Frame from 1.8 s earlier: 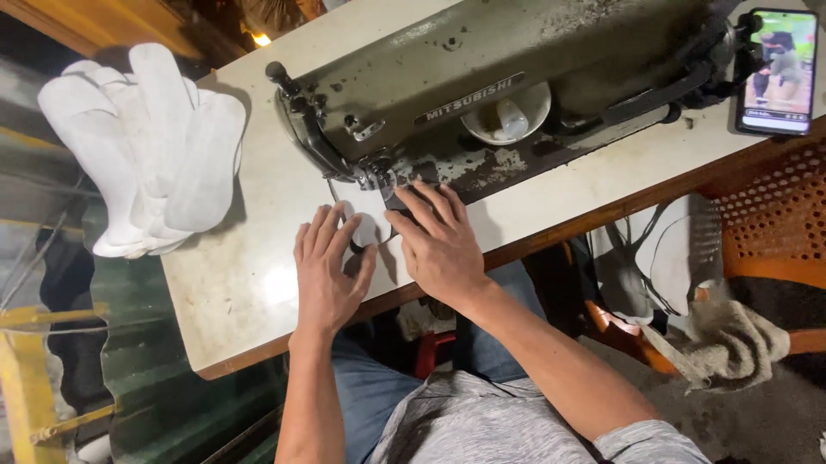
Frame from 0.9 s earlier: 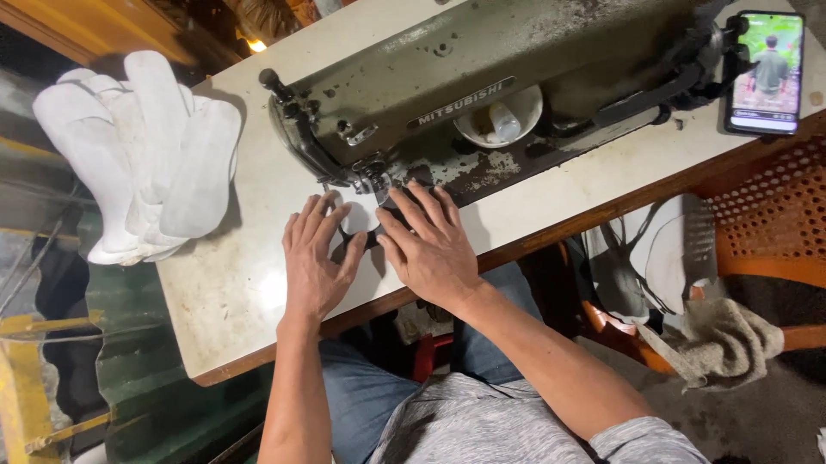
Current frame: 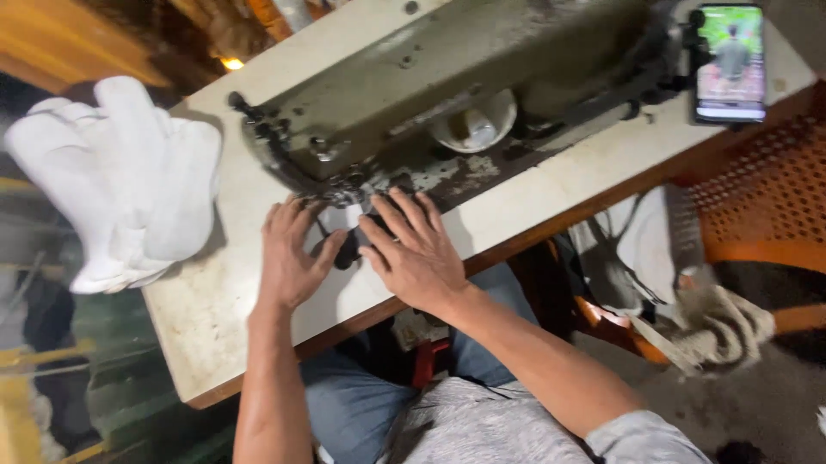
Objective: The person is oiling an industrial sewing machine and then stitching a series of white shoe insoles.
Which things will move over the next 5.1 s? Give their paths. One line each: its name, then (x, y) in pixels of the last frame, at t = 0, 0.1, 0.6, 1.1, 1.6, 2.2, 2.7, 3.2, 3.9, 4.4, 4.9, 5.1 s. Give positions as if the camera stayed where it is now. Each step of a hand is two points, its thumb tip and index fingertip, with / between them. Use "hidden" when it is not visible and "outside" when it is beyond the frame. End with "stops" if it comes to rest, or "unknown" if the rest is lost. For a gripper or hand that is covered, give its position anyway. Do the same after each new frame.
white shoe insole: (338, 217) (339, 216) (332, 214) (281, 192) (277, 219) (286, 242) (319, 253) (338, 264) (356, 257) stops
left hand: (348, 232)/(328, 201) (346, 233)/(328, 200) (349, 226)/(327, 205) (349, 232)/(325, 208) (352, 244)/(330, 222) (354, 255)/(328, 229) (361, 280)/(343, 245) (359, 326)/(341, 299) (380, 347)/(369, 319) (382, 340)/(369, 311) (385, 332)/(373, 302) (386, 331)/(371, 301)
right hand: (361, 250)/(359, 221) (360, 249)/(361, 222) (358, 253)/(357, 220) (359, 253)/(358, 220) (358, 253)/(358, 221) (360, 253)/(361, 221) (365, 253)/(363, 218) (371, 248)/(362, 219) (384, 244)/(366, 221) stops

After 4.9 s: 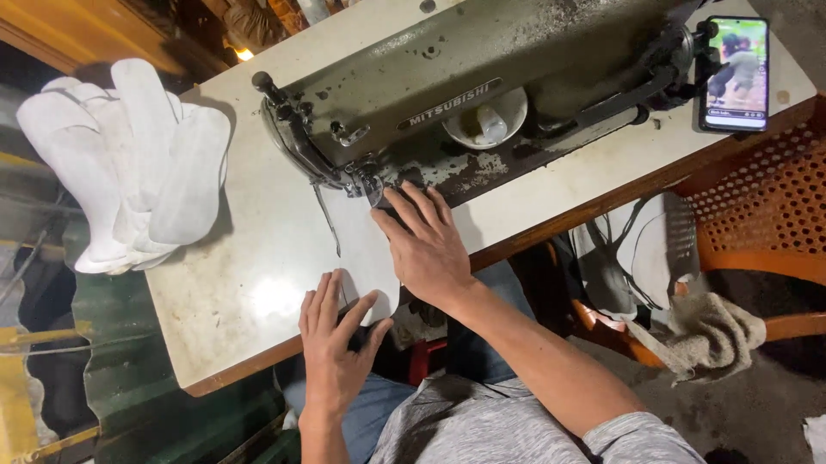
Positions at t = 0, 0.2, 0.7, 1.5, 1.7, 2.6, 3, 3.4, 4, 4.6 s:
white shoe insole: (363, 247) (364, 247) (362, 239) (360, 237) (360, 235) (354, 228) (352, 224) (346, 219) (349, 218) (345, 211)
left hand: (388, 323)/(376, 293) (388, 322)/(375, 292) (389, 316)/(372, 285) (387, 310)/(368, 280) (387, 309)/(365, 277) (386, 295)/(354, 257) (379, 289)/(350, 254) (378, 283)/(347, 249) (379, 277)/(345, 232) (368, 267)/(341, 226)
right hand: (390, 234)/(374, 213) (391, 235)/(375, 213) (393, 236)/(377, 212) (392, 237)/(377, 211) (391, 236)/(377, 212) (392, 234)/(378, 212) (392, 235)/(378, 213) (380, 245)/(372, 221) (431, 316)/(423, 285) (783, 81)/(767, 64)

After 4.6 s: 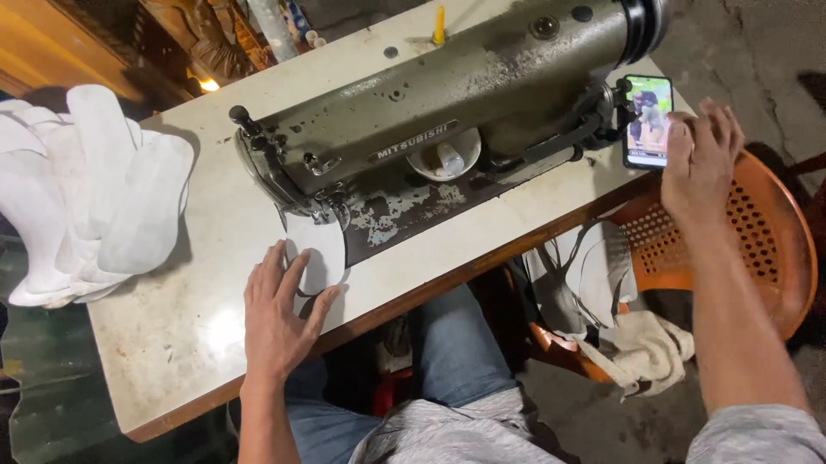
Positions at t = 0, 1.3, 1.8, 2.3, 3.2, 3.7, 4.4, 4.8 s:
white shoe insole: (312, 237) (311, 234) (310, 234) (317, 235) (261, 214) (250, 227) (264, 254) (281, 269)
left hand: (335, 292)/(308, 252) (332, 273)/(305, 245) (324, 262)/(302, 236) (325, 260)/(299, 226) (321, 257)/(290, 227) (319, 265)/(291, 239) (321, 273)/(290, 251) (337, 289)/(310, 263)
right hand: (681, 131)/(670, 117) (356, 263)/(347, 247) (336, 269)/(340, 242) (340, 275)/(339, 238) stops

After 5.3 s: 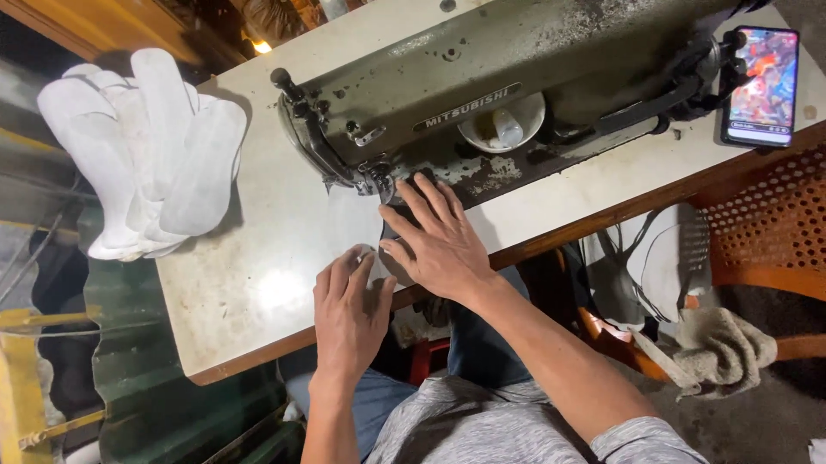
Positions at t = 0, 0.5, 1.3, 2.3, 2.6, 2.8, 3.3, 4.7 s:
white shoe insole: (351, 238) (362, 241) (364, 236) (361, 226) (361, 223) (361, 220) (363, 214) (362, 209)
left hand: (394, 279)/(373, 256) (389, 315)/(372, 281) (396, 313)/(384, 287) (405, 296)/(390, 268) (406, 287)/(388, 260) (407, 280)/(387, 256) (406, 271)/(382, 245) (391, 254)/(369, 229)
right hand: (380, 243)/(381, 209) (390, 240)/(383, 206) (401, 237)/(387, 210) (405, 236)/(385, 212) stops

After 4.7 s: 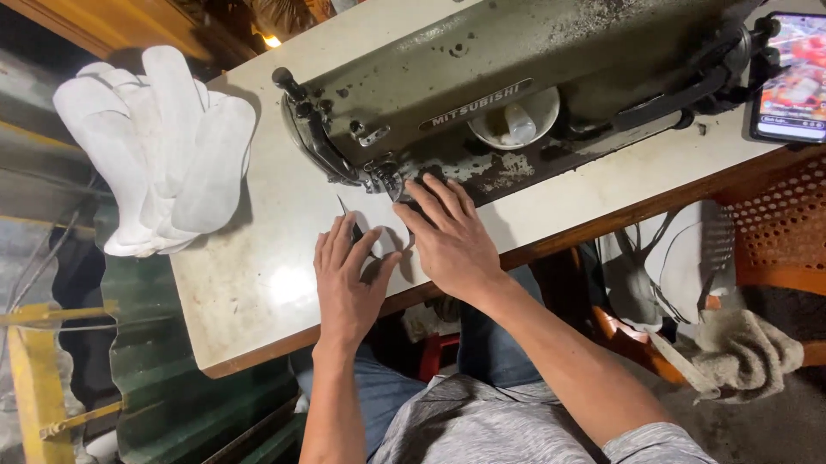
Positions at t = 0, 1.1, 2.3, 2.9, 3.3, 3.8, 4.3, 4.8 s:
left hand: (400, 254)/(379, 229) (393, 251)/(371, 222) (390, 238)/(369, 212) (389, 233)/(365, 205) (383, 228)/(359, 199) (381, 226)/(358, 200) (380, 219)/(354, 196) (381, 216)/(351, 193)
right hand: (420, 234)/(396, 209) (420, 232)/(403, 216) (409, 234)/(399, 216) (404, 239)/(399, 215) (401, 241)/(397, 212) (400, 245)/(397, 211) (399, 246)/(396, 212) (392, 244)/(395, 208)

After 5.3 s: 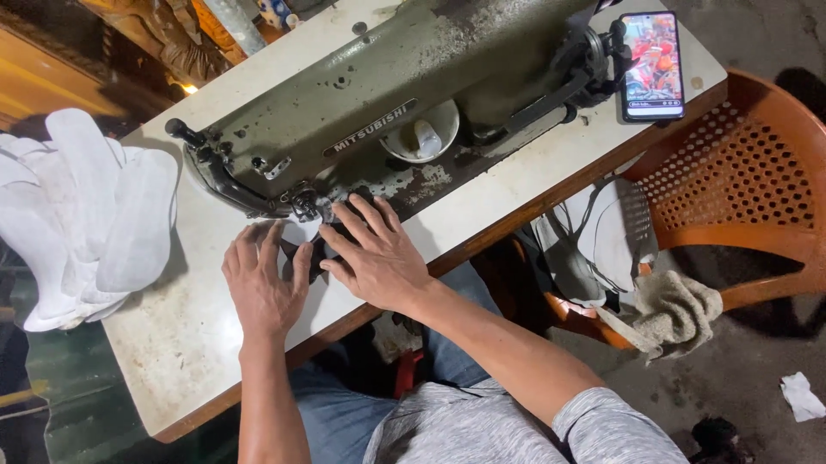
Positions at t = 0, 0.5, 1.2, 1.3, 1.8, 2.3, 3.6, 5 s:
white shoe insole: (292, 228) (235, 221) (243, 255) (243, 260) (271, 273) (309, 265) (319, 268) (316, 258)
left hand: (308, 244)/(279, 229) (304, 249)/(283, 232) (309, 263)/(287, 244) (312, 261)/(288, 243) (313, 274)/(292, 259) (355, 325)/(326, 293) (362, 335)/(322, 299) (348, 325)/(321, 299)
right hand: (320, 265)/(322, 230) (315, 264)/(318, 231) (320, 262)/(319, 229) (321, 263)/(319, 229) (322, 262)/(320, 230) (328, 253)/(322, 229) stops

